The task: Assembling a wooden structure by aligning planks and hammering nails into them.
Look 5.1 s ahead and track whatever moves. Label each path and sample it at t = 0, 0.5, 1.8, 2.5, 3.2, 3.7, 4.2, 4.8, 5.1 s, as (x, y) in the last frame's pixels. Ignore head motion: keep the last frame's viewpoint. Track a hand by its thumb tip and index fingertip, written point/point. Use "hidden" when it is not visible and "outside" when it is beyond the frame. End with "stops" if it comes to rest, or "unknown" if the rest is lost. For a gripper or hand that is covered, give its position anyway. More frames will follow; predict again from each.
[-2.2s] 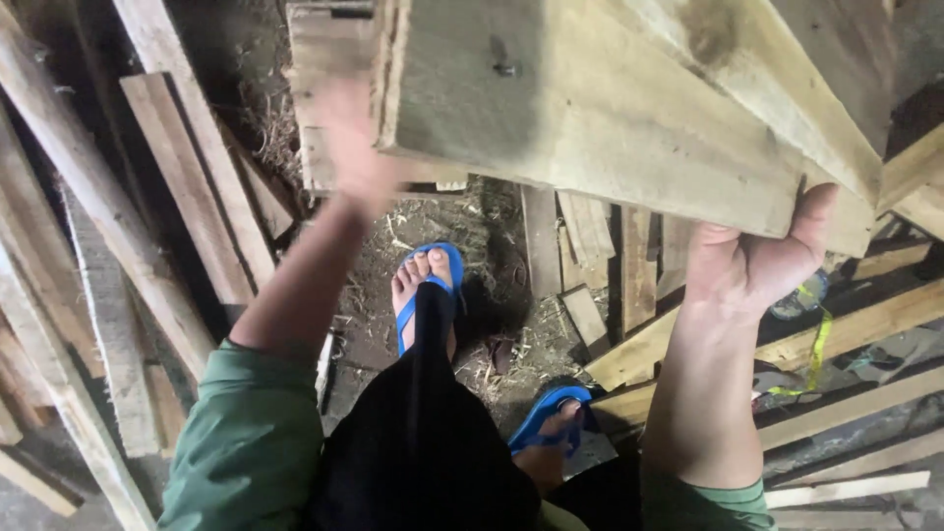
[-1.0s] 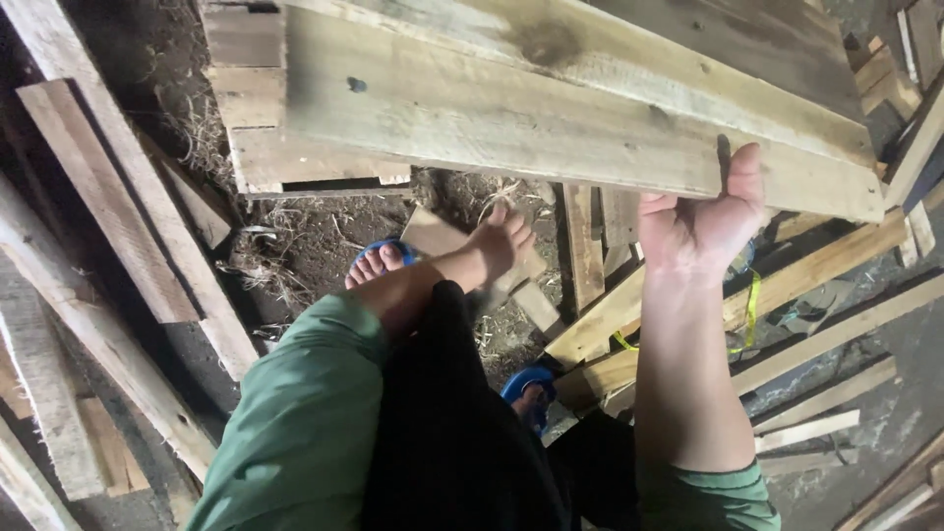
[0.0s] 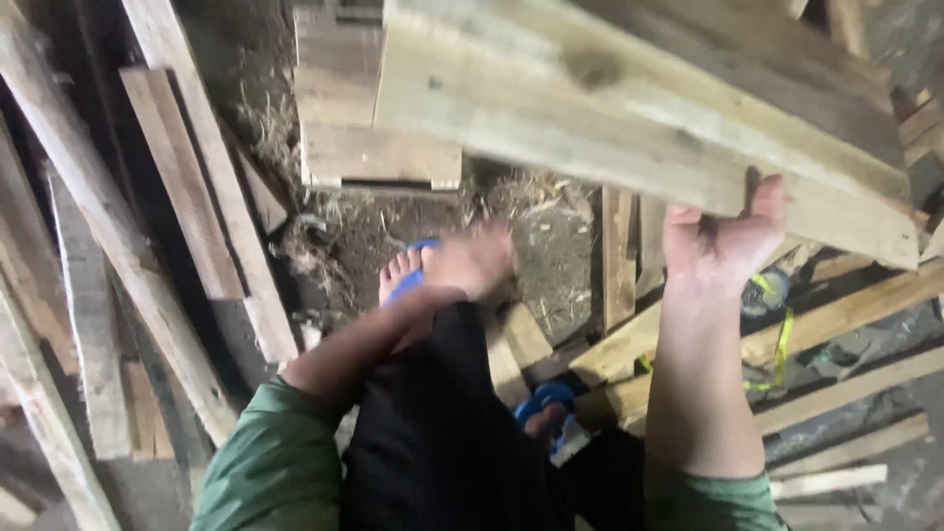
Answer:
wooden panel of planks with three crosspieces: (686, 74) (678, 59) (607, 143) (509, 180) (554, 168) (535, 170) (528, 168) (522, 174) (537, 168)
small wooden pallet block: (354, 111) (437, 157) hidden hidden hidden hidden hidden hidden hidden
left hand: (505, 247)/(494, 253) (395, 128)/(351, 85) (360, 158)/(363, 181) (257, 204)/(266, 233) (353, 112)/(323, 85) (547, 14)/outside (541, 27)/(517, 9) (537, 46)/(521, 1) (569, 135)/(577, 95)
right hand: (774, 166)/(744, 132) (781, 168)/(749, 127) (573, 237)/(553, 231) (506, 272)/(479, 270) (710, 201)/(701, 201) (723, 182)/(711, 193) (721, 181)/(714, 199) (709, 179)/(702, 198) (717, 174)/(711, 196)

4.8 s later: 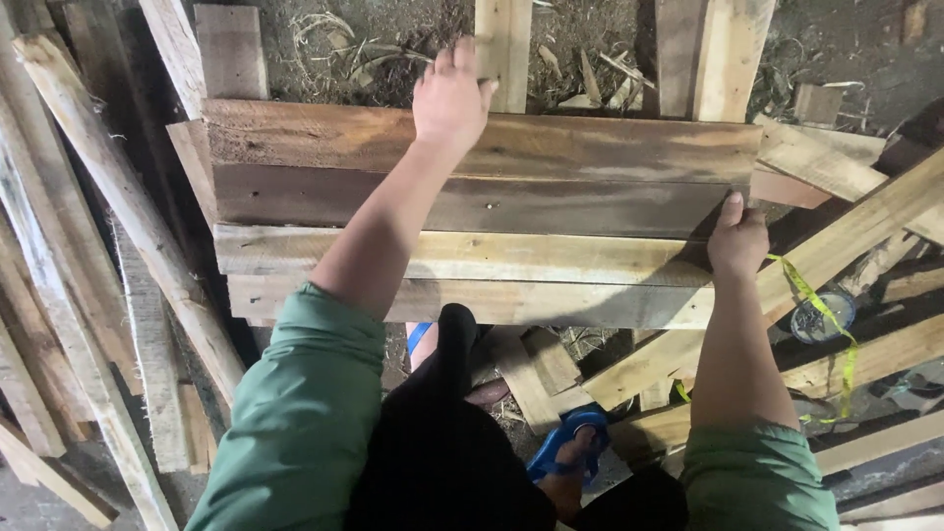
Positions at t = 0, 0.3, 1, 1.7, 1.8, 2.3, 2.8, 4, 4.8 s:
wooden panel of planks with three crosspieces: (490, 208) (499, 204) (509, 202) (509, 202) (509, 202) (509, 202) (509, 202) (509, 202) (506, 193)
small metal nail: hidden hidden hidden hidden hidden hidden (812, 321) (583, 205) (527, 132)
left hand: (486, 81)/(462, 40) (515, 173)/(515, 134) (530, 182)/(528, 130) (525, 187)/(524, 137) (523, 188)/(523, 137) (520, 192)/(519, 142) (522, 189)/(519, 139) (534, 168)/(525, 125) (479, 110)/(464, 100)
right hand: (736, 196)/(736, 216) (748, 190)/(749, 213) (767, 297)/(795, 301) (800, 331)/(799, 326) (804, 325)/(803, 317) (794, 311)/(805, 314) (811, 319)/(816, 318) (591, 203)/(588, 189) (533, 137)/(533, 124)

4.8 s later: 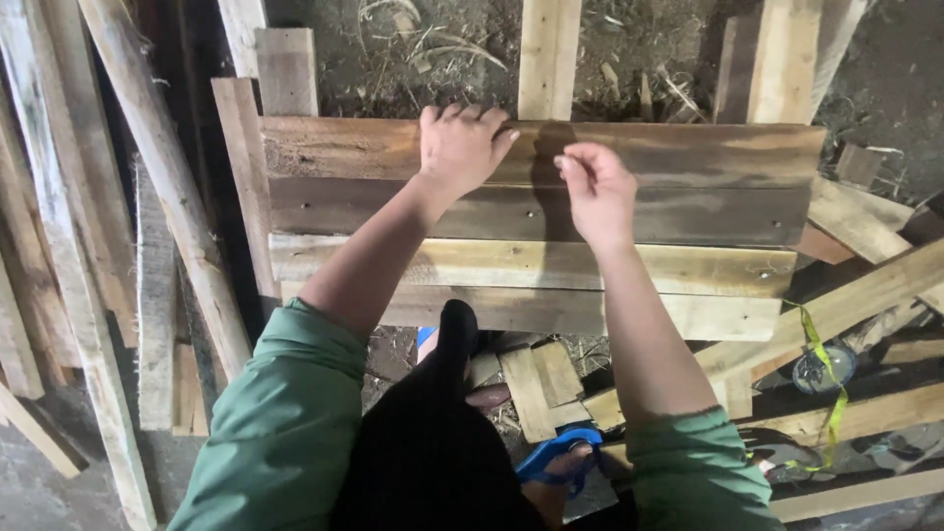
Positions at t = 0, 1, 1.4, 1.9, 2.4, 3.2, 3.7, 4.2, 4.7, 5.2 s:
wooden panel of planks with three crosspieces: (531, 217) (525, 219) (538, 249) (540, 246) (547, 243) (561, 230) stops
small metal nail: (561, 159) hidden hidden (691, 345) (700, 339) hidden hidden hidden hidden hidden
left hand: (513, 131)/(497, 118) (530, 128)/(498, 133) (554, 166)/(526, 158) (555, 162)/(526, 137) (543, 226)/(555, 184) (520, 227)/(530, 185) (439, 246)/(435, 219) (411, 265)/(405, 239) (298, 356)/(353, 338) (355, 480)/(428, 436)
right hand: (566, 165)/(568, 151) (708, 325)/(694, 309) (721, 364)/(717, 357) (709, 356)/(707, 352) (714, 347)/(712, 345) (662, 268)/(668, 265) (631, 236)/(636, 238) (637, 222)/(641, 228) (810, 496)/(797, 499) outside

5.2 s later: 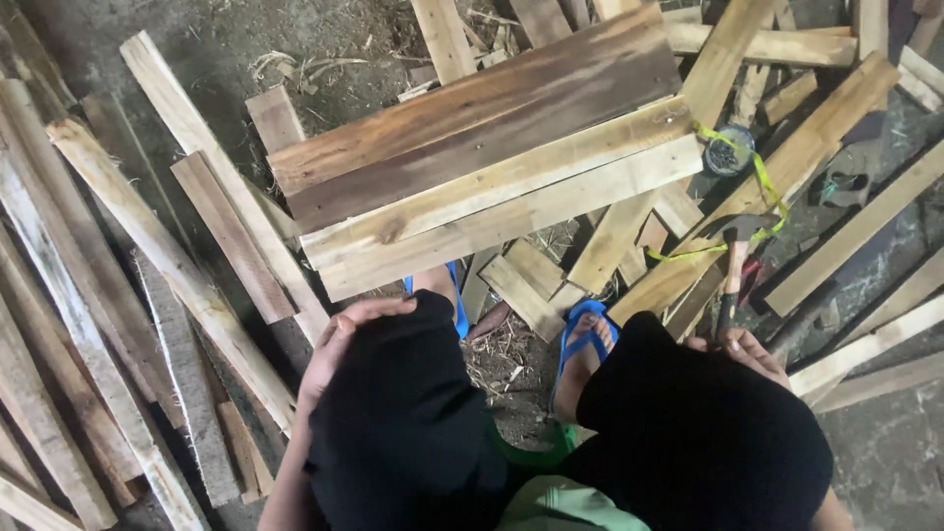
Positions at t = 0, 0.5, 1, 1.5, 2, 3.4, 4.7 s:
wooden panel of planks with three crosspieces: (478, 148) (478, 148) (478, 148) (478, 148) (465, 166) (469, 158) (460, 147)
left hand: (342, 318)/(400, 301) (304, 367)/(329, 384) (334, 427)/(352, 418) (257, 244)/(270, 259) (276, 191)/(282, 210) (268, 221)/(282, 227) (254, 219)/(283, 234)
right hand: (744, 356)/(739, 352) (809, 359)/(804, 358) (781, 355)/(775, 350) (659, 220)/(659, 216) (659, 172)/(660, 176) (653, 165)/(656, 167) (646, 157)/(648, 159)

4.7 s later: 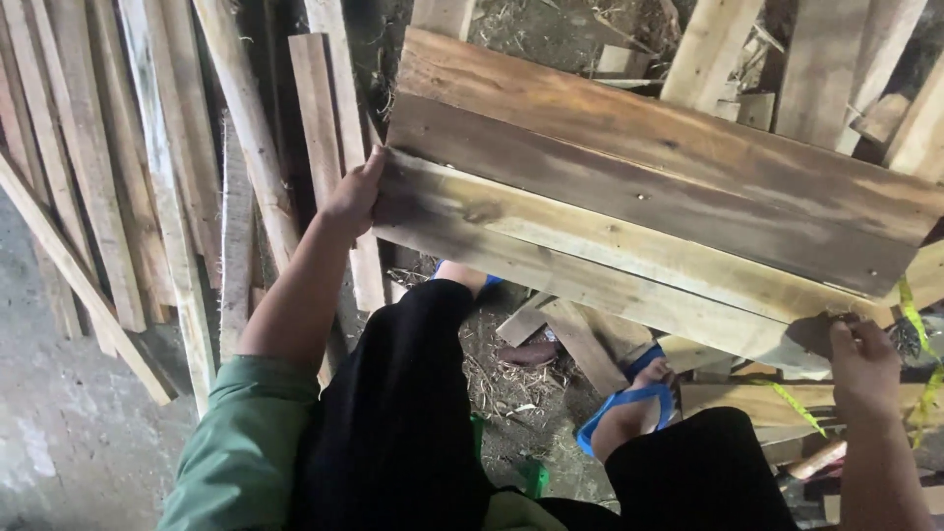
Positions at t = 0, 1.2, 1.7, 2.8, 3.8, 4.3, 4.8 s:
wooden panel of planks with three crosspieces: (640, 198) (643, 201) (641, 201) (653, 220) (716, 184) (722, 177) (719, 185)
left hand: (375, 148)/(394, 171) (381, 174)/(396, 176) (390, 159)/(398, 180) (398, 142)/(410, 169) (438, 149)/(457, 173) (441, 169)/(456, 179) (430, 180)/(451, 201)
right hand: (840, 330)/(838, 330) (854, 322)/(851, 324) (860, 326)/(860, 328) (869, 350)/(873, 348) outside (830, 230)/(831, 219) outside

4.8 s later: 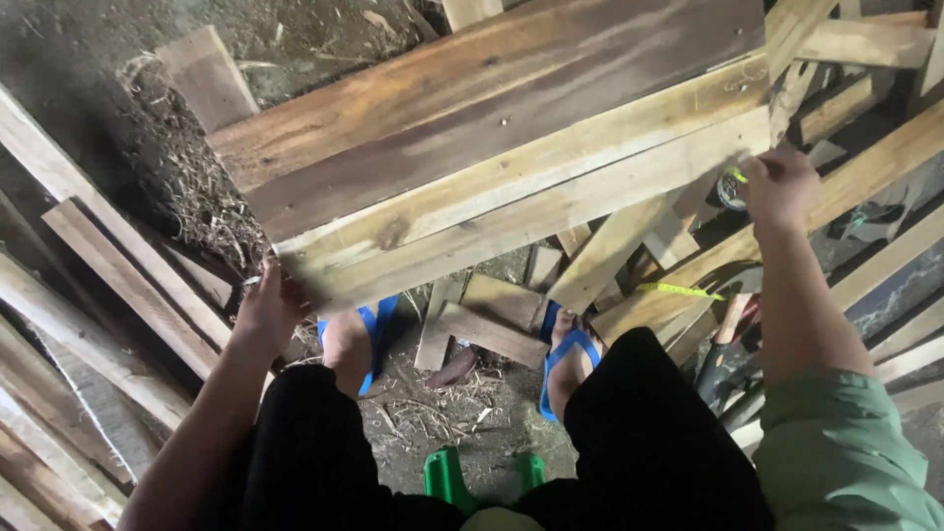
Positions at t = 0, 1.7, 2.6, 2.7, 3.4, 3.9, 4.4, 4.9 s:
wooden panel of planks with three crosspieces: (506, 127) (503, 95) (499, 100) (477, 82) (484, 94) (485, 123) (492, 85) (452, 98)
claw hammer: (729, 322) (519, 209) (385, 248) (358, 220) (380, 213) (389, 220) (396, 218) (386, 220)
left hand: (267, 259)/(303, 266) (340, 224)/(363, 237) (350, 222)/(376, 231) (348, 225)/(374, 240) (351, 216)/(377, 231) (341, 229)/(371, 241) (356, 214)/(382, 224) (335, 218)/(369, 231)
right hand: (751, 168)/(755, 162) (531, 235)/(534, 217) (381, 248)/(416, 248) (381, 241)/(410, 233) (388, 231)/(414, 216) (391, 228)/(419, 215) (403, 228)/(427, 216) (392, 231)/(422, 224)

